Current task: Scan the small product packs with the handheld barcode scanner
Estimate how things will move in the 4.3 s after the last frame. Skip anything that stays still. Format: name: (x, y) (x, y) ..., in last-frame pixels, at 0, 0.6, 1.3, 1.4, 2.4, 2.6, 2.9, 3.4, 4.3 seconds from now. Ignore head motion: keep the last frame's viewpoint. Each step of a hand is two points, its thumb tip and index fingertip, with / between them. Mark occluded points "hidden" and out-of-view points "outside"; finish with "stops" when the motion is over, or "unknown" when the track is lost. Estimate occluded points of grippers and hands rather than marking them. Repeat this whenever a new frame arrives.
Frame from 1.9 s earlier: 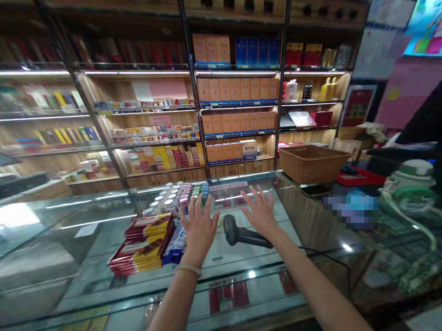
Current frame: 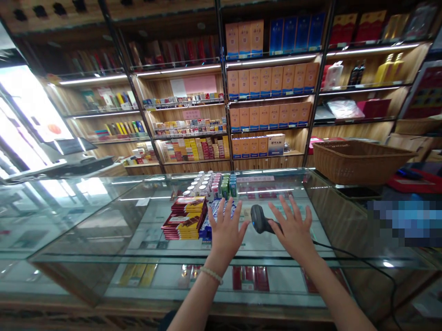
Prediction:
left hand: (245, 220)/(241, 203) (227, 215)/(222, 199) (182, 218)/(177, 203) (178, 217)/(172, 202) (179, 214)/(174, 209) (180, 214)/(174, 212) (179, 213)/(175, 211) (178, 210)/(176, 209) (183, 207)/(181, 206)
right hand: (271, 220)/(269, 205) (254, 214)/(252, 199) (218, 214)/(217, 201) (214, 213)/(215, 200) (197, 213)/(204, 206) (197, 212)/(204, 206) (198, 210)/(205, 207) (200, 205)/(206, 207) (211, 204)/(213, 198)

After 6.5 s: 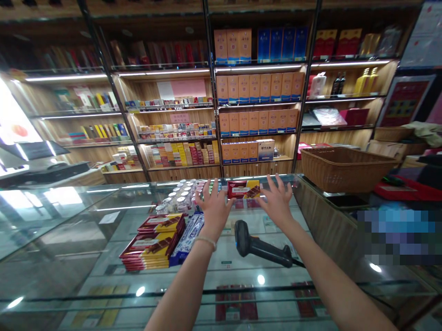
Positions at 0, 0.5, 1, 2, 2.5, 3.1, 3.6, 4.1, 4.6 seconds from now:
red and yellow chocolate bar pack: (244, 188) (244, 191) (243, 192) (238, 196) (241, 195) (243, 192) (246, 190) (249, 186) (243, 188)
left hand: (232, 198)/(227, 196) (230, 201)/(227, 197) (240, 204)/(234, 182) (241, 204)/(235, 187) (248, 204)/(238, 185) (248, 203)/(231, 177) (244, 203)/(236, 179) (243, 198)/(240, 179) (237, 200)/(234, 183)
right hand: (257, 196)/(257, 191) (255, 195)/(256, 196) (254, 194)/(255, 197) (253, 193)/(243, 199) (253, 188)/(250, 188) (254, 186)/(250, 185) (258, 186)/(254, 187) (260, 186)/(257, 189) (251, 204)/(261, 180)

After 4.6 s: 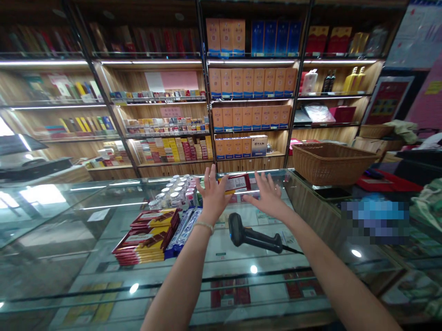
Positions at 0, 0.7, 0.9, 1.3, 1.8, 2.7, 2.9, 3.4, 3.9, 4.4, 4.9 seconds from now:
black handheld barcode scanner: (249, 236) (248, 231) (258, 194) (258, 187) (256, 191) (253, 198) (253, 199) (251, 209) (251, 222) (251, 227) (251, 231)
right hand: (244, 198)/(254, 175) (247, 240)/(246, 226) (255, 205)/(256, 197) (255, 196)/(253, 186) unknown

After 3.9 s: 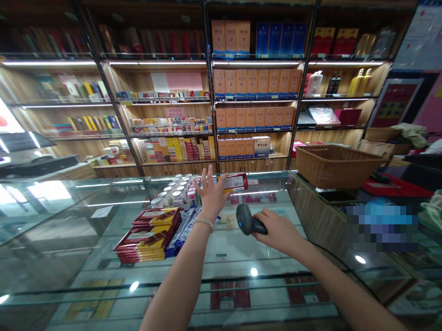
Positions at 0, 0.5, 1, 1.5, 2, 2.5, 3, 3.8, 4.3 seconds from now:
red and yellow chocolate bar pack: (233, 182) (234, 182) (234, 183) (235, 183) (242, 185) (242, 186) (252, 184) (246, 188) (247, 187)
black handheld barcode scanner: (253, 223) (252, 228) (252, 232) (257, 237) stops
left hand: (229, 193)/(226, 176) (229, 193)/(226, 176) (229, 194)/(226, 176) (231, 194)/(228, 176) (235, 196)/(233, 177) (235, 196)/(234, 177) (240, 187)/(236, 183) (239, 190)/(238, 195) (235, 187)/(235, 191)
right hand: (256, 233)/(255, 223) (255, 238)/(254, 227) (254, 245)/(253, 226) (255, 193)/(256, 172) (252, 194)/(252, 173) (249, 197)/(248, 176) (250, 192)/(253, 175) (243, 199)/(243, 179) (255, 195)/(257, 179)

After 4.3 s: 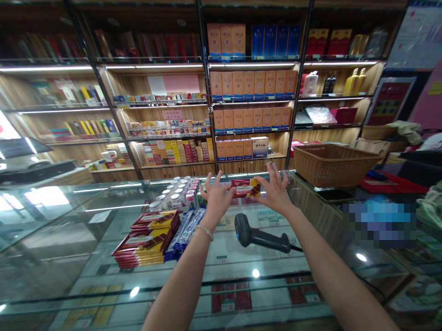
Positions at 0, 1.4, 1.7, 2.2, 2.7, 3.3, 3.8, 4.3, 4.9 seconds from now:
red and yellow chocolate bar pack: (245, 188) (264, 180) (284, 181) (286, 183) (286, 193) (286, 187) stops
left hand: (233, 188)/(234, 192) (251, 190)/(249, 175) (272, 190)/(268, 176) (278, 193)/(273, 181) (282, 201)/(272, 190) (284, 193)/(273, 186) (283, 190)/(272, 184) (282, 189)/(272, 180) (282, 190)/(280, 185)
right hand: (253, 196)/(255, 180) (275, 187)/(274, 171) (294, 187)/(293, 173) (297, 190)/(294, 178) (296, 200)/(292, 190) (296, 193)/(292, 184) (294, 191)/(290, 183) (293, 189)/(288, 181) (290, 189)/(293, 184)

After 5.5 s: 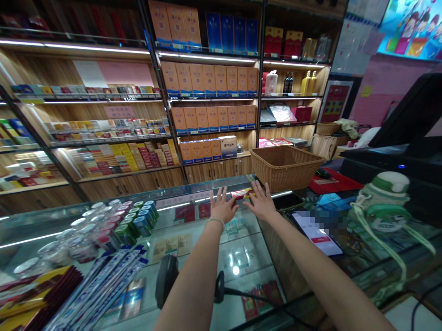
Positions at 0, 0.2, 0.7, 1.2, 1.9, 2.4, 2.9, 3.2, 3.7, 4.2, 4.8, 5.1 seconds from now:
red and yellow chocolate bar pack: (29, 287) (29, 287) (29, 287) (29, 287) (29, 287) (29, 287) (29, 287) (29, 287) (29, 287) (29, 287) (25, 303) (27, 296)
left hand: (239, 206)/(236, 198) (239, 205)/(235, 195) (234, 205)/(226, 191) (206, 207)/(201, 188) (164, 230)/(160, 206) (122, 251)/(118, 223) (33, 286)/(26, 251) outside outside outside outside outside
right hand: (244, 202)/(249, 192) (244, 202)/(249, 191) (238, 205)/(240, 190) (214, 209)/(217, 192) (179, 231)/(181, 210) (147, 253)/(154, 225) (71, 295)/(100, 250) (30, 327)/(77, 268) outside/(73, 288) outside/(67, 292) (38, 321)/(68, 289) (54, 304)/(71, 275)

